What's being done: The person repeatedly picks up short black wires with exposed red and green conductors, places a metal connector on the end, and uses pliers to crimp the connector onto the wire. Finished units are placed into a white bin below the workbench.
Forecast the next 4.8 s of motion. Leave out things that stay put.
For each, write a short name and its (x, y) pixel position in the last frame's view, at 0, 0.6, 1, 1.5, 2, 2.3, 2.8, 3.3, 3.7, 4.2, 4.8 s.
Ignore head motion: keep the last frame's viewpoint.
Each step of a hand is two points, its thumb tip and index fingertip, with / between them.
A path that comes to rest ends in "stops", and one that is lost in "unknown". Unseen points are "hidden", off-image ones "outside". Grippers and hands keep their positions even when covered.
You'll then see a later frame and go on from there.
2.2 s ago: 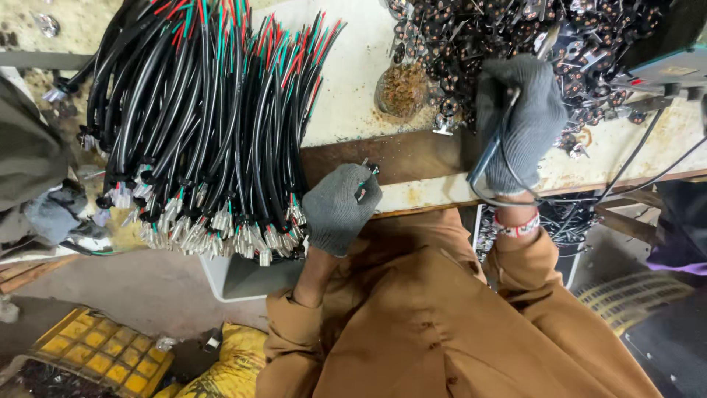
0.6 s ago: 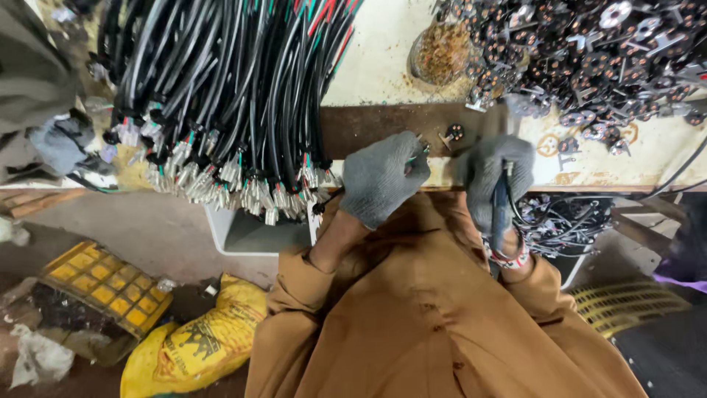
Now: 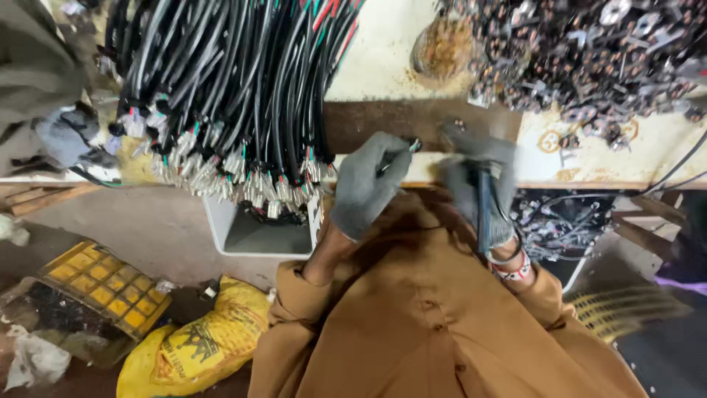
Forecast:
blue-handled soldering iron: (484, 188) (481, 185) (488, 183) (481, 194) (486, 189) (483, 185) (496, 187) (479, 185) (464, 179) (467, 179) (500, 196)
short black cable with red and green wires: (387, 167) (394, 175) (394, 177) (390, 175) (386, 179) (395, 179) (378, 97) (392, 159) (413, 158) (417, 162) (411, 159)
round black connector with metal tab: (456, 128) (456, 128) (456, 128) (456, 128) (456, 128) (456, 128) hidden hidden hidden hidden (431, 142)
left hand: (413, 150)/(411, 147) (411, 173)/(409, 161) (415, 173)/(417, 168) (411, 165)/(410, 166) (409, 176)/(409, 175) (417, 176)/(420, 168) (402, 87)/(395, 84) (407, 153)/(409, 147) (421, 165)/(421, 156) (429, 158)/(429, 149) (424, 149)/(424, 141)
right hand: (438, 166)/(465, 143) (430, 171)/(457, 160) (433, 170)/(470, 150) (438, 173)/(473, 163) (438, 181)/(466, 163) (432, 175)/(472, 157) (463, 156)/(490, 154) (437, 152)/(470, 151) (432, 155)/(449, 149) (424, 162)/(453, 145) (472, 171)/(473, 160)

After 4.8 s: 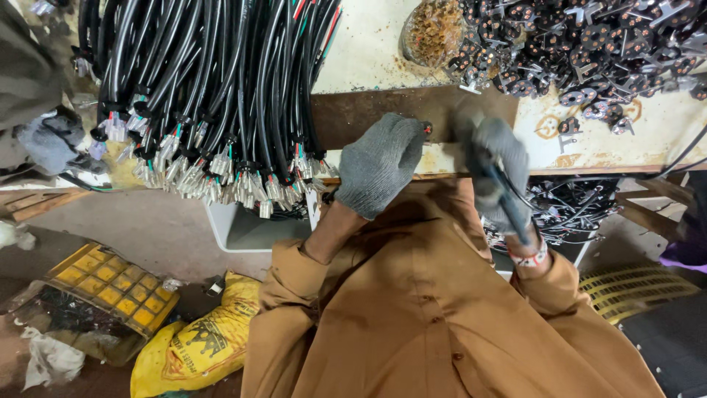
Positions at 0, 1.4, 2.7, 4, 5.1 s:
blue-handled soldering iron: (499, 184) (469, 192) (468, 187) (470, 186) (541, 197)
short black cable with red and green wires: (407, 148) (402, 151) (403, 149) (403, 150) (377, 145)
round black connector with metal tab: (426, 129) (425, 129) (424, 127) (426, 128) (397, 127)
left hand: (419, 137)/(419, 128) (421, 138)/(417, 138) (421, 141)/(418, 137) (417, 136)/(416, 134) (392, 143)/(389, 138)
right hand: (470, 158)/(471, 147) (447, 174)/(461, 169) (445, 183)/(459, 170) (447, 177)/(462, 162) (504, 163)/(508, 169)

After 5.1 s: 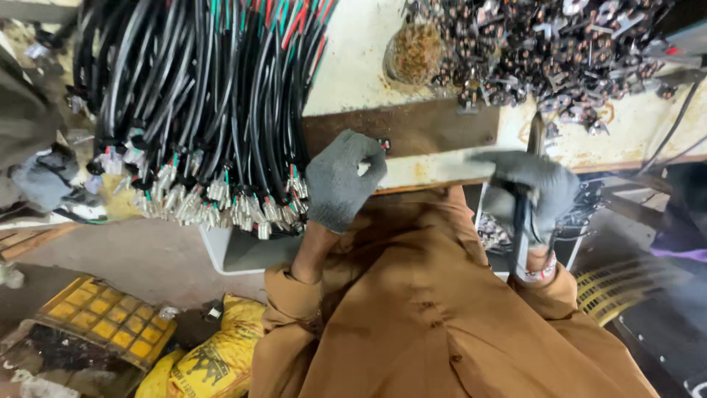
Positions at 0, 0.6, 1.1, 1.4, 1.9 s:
blue-handled soldering iron: (525, 199) (625, 108) (478, 177) (449, 173) (431, 174)
round black connector with metal tab: hidden hidden (436, 138) (423, 138) (415, 135)
right hand: (486, 170)/(491, 175) (608, 63)/(633, 52) (460, 142)/(473, 141) (411, 151)/(449, 137) (424, 159)/(417, 143)

